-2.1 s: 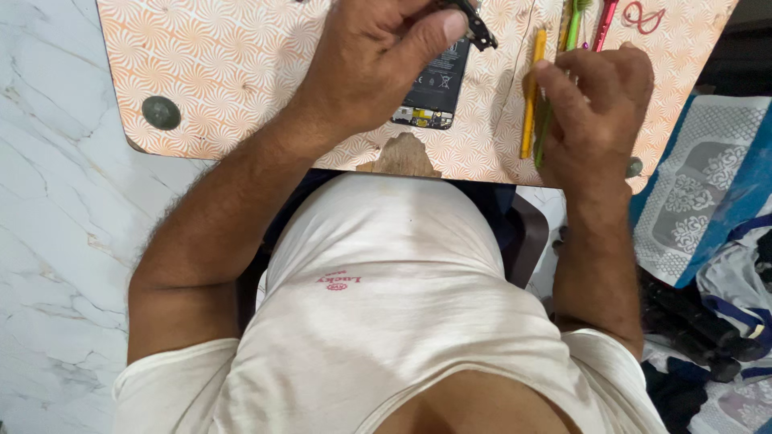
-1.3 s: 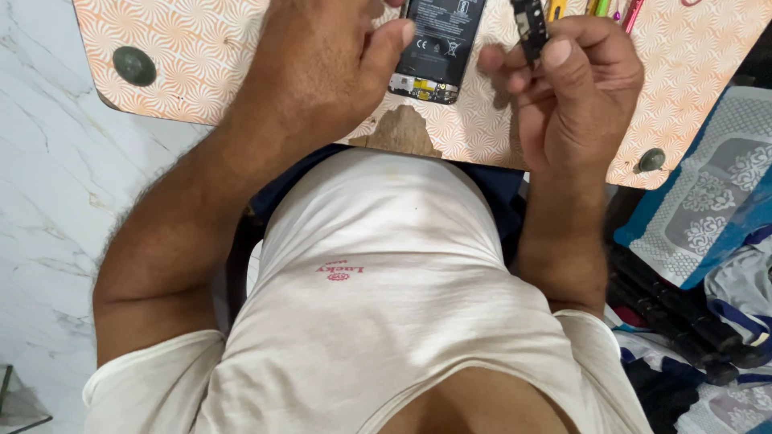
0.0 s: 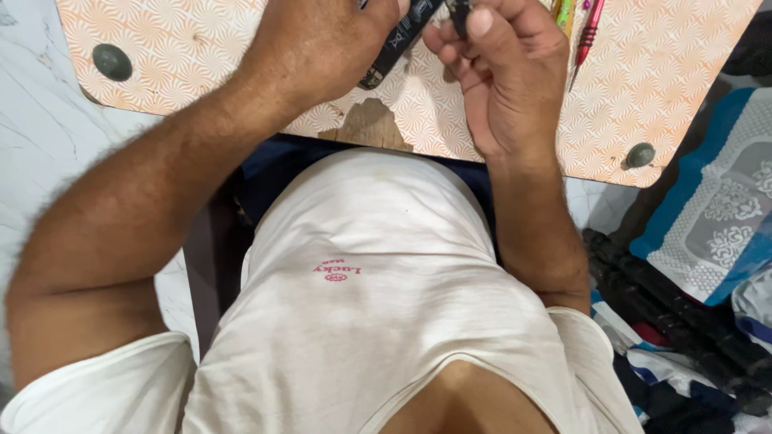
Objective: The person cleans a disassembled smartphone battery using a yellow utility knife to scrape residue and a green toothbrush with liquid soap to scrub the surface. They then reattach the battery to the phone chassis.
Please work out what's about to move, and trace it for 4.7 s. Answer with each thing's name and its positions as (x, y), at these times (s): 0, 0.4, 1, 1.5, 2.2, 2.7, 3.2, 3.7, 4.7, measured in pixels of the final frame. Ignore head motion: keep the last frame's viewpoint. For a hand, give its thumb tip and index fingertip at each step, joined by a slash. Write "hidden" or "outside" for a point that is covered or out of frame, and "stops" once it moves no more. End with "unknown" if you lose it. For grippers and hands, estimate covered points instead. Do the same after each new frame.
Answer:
disassembled black smartphone: (398, 36) outside outside (486, 6) (456, 21) outside outside outside outside
small black phone speaker module: (458, 14) (472, 6) hidden hidden (459, 11) stops
yellow utility knife: outside outside outside (523, 13) (511, 35) (568, 71) (645, 136) (585, 116) (584, 107)
left hand: outside/(391, 13) outside outside (485, 70)/outside (472, 74)/outside (492, 66)/outside (475, 62)/outside (482, 60)/outside (464, 8)/outside
right hand: (486, 13)/(475, 13) (484, 34)/(505, 11) (490, 32)/(507, 0) (509, 43)/(521, 27) (520, 44)/(541, 37) (582, 42)/(597, 8) (646, 127)/(637, 59) (555, 73)/(567, 22) (555, 51)/(574, 15)

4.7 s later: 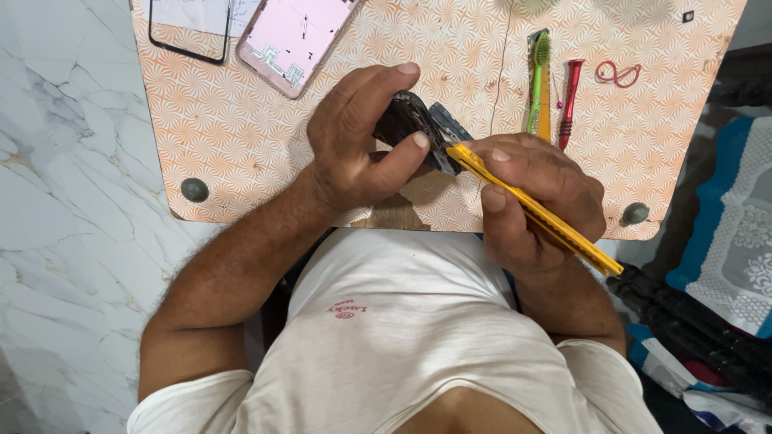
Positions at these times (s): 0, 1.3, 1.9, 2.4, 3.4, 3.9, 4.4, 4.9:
disassembled black smartphone: (407, 125) (416, 186) (411, 186) (412, 190) (392, 179) (394, 177) (383, 178) (386, 176)
yellow utility knife: (534, 209) (513, 247) (503, 240) (500, 243) (494, 214) (482, 231) (470, 274) (472, 270)
left hand: (437, 138)/(424, 134) (444, 231)/(413, 196) (435, 233)/(408, 196) (449, 224)/(403, 203) (436, 212)/(387, 195) (440, 207)/(384, 193) (425, 197)/(379, 190) (424, 193)/(383, 188)
right hand: (495, 177)/(500, 156) (446, 243)/(491, 203) (436, 240)/(476, 195) (436, 243)/(472, 204) (430, 225)/(467, 176) (451, 249)/(465, 196) (434, 251)/(440, 227) (431, 243)/(440, 224)

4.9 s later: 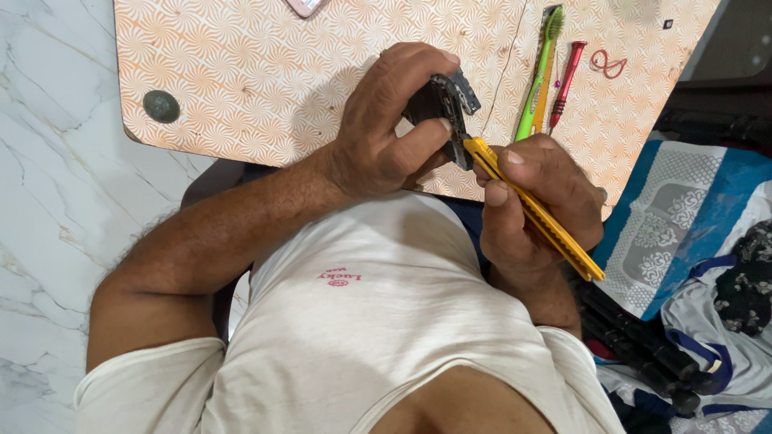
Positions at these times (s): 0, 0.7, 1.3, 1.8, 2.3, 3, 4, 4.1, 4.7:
yellow utility knife: (533, 207) (553, 198) (566, 196) (573, 185) (580, 188) (583, 192) (581, 197) (579, 195) (574, 193)
left hand: (460, 140)/(443, 121) (454, 132)/(454, 130) (460, 132)/(466, 128) (457, 130)/(472, 121) (464, 133)/(475, 127) (462, 134)/(473, 128) stops
right hand: (495, 179)/(512, 158) (511, 166)/(524, 150) (523, 157)/(532, 145) (526, 145)/(531, 140) (528, 146)/(533, 141) (529, 152)/(537, 149) (539, 160)/(551, 149) (535, 158)/(546, 150) (528, 159)/(537, 151)

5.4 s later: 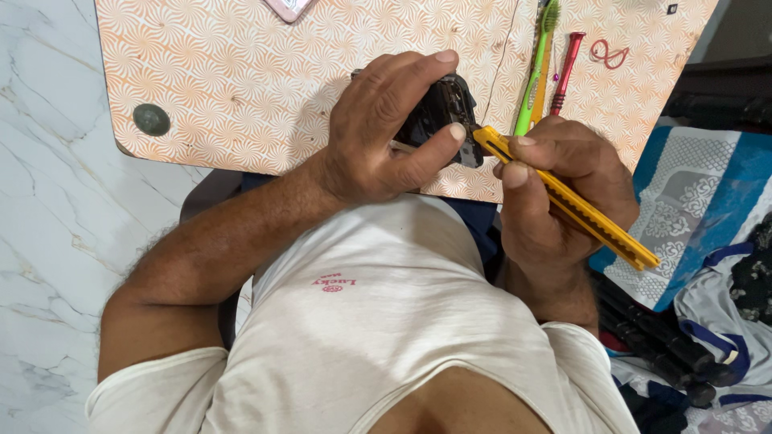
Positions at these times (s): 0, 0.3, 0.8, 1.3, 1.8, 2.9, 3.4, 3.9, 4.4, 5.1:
yellow utility knife: (564, 195) (567, 195) (574, 197) (581, 193) (583, 192) (605, 187) (608, 188) (626, 186) (605, 180) (602, 178)
left hand: (454, 135)/(463, 132) (453, 134)/(466, 133) (456, 136)/(467, 130) (457, 135)/(467, 128) (459, 137)/(468, 129) (463, 140)/(476, 137) (461, 142)/(477, 139) (462, 144)/(473, 131) (461, 141)/(471, 128) (468, 155)/(469, 127)
right hand: (518, 157)/(528, 148) (521, 156)/(531, 150) (521, 152)/(538, 151) (524, 149)/(536, 150) (527, 149)/(537, 146) (529, 150)/(548, 145) (533, 152)/(552, 146) (550, 145)/(565, 141) (535, 144)/(548, 141) (532, 146)/(547, 140)

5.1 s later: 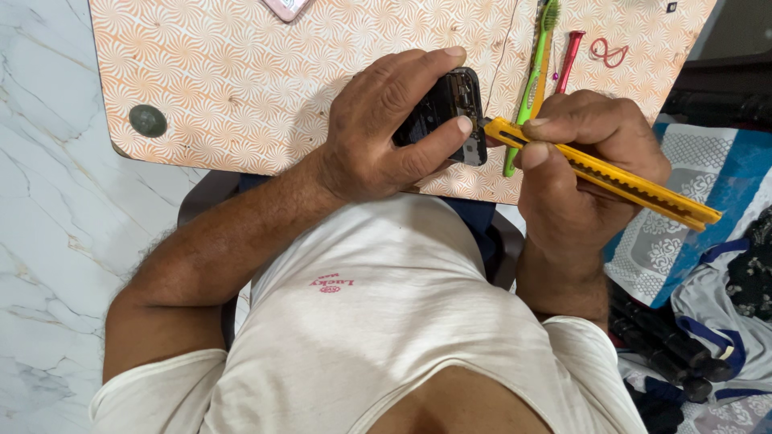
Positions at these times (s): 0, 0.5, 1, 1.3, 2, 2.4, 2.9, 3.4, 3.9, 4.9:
yellow utility knife: (601, 172) (595, 180) (597, 184) (593, 180) (584, 178) (587, 183) (612, 171) (623, 158) (667, 171) (599, 166)
left hand: (467, 151)/(468, 122) (461, 137)/(470, 121) (460, 135)/(471, 124) (461, 137)/(470, 120) (467, 145)/(472, 119) (461, 137)/(472, 121) (463, 143)/(472, 128) (463, 146)/(473, 130) (474, 157)/(469, 122) (474, 161)/(470, 120)
right hand: (531, 141)/(546, 135) (529, 139)/(542, 138) (529, 137)/(543, 144) (528, 138)/(543, 136) (524, 136)/(536, 138) (524, 140)/(542, 146) (531, 141)/(541, 138) (533, 135)/(542, 138) (591, 135)/(602, 129) (531, 131)/(539, 126)

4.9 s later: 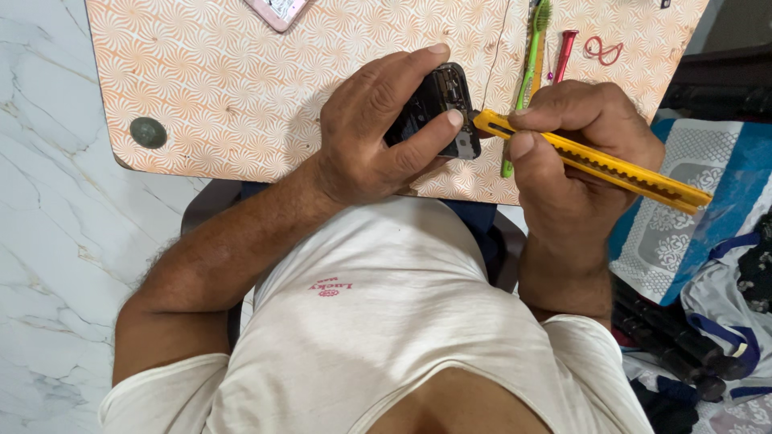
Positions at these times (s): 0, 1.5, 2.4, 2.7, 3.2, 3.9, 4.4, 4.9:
disassembled black smartphone: (425, 107) (425, 104) (429, 115) (432, 119) (434, 120) (428, 112) stops
yellow utility knife: (590, 160) (572, 165) (593, 174) (596, 174) (596, 187) (603, 178) (588, 170) (592, 184)
left hand: (468, 160)/(461, 119) (462, 153)/(460, 111) (462, 147)/(465, 122) (461, 147)/(467, 125) (459, 141)/(473, 129) (464, 157)/(462, 116) stops
right hand: (521, 128)/(530, 122) (513, 129)/(526, 126) (517, 134)/(531, 134) (520, 138)/(531, 139) (529, 136)/(537, 147) (535, 131)/(555, 133) (521, 128)/(536, 130) (533, 134)/(545, 139)

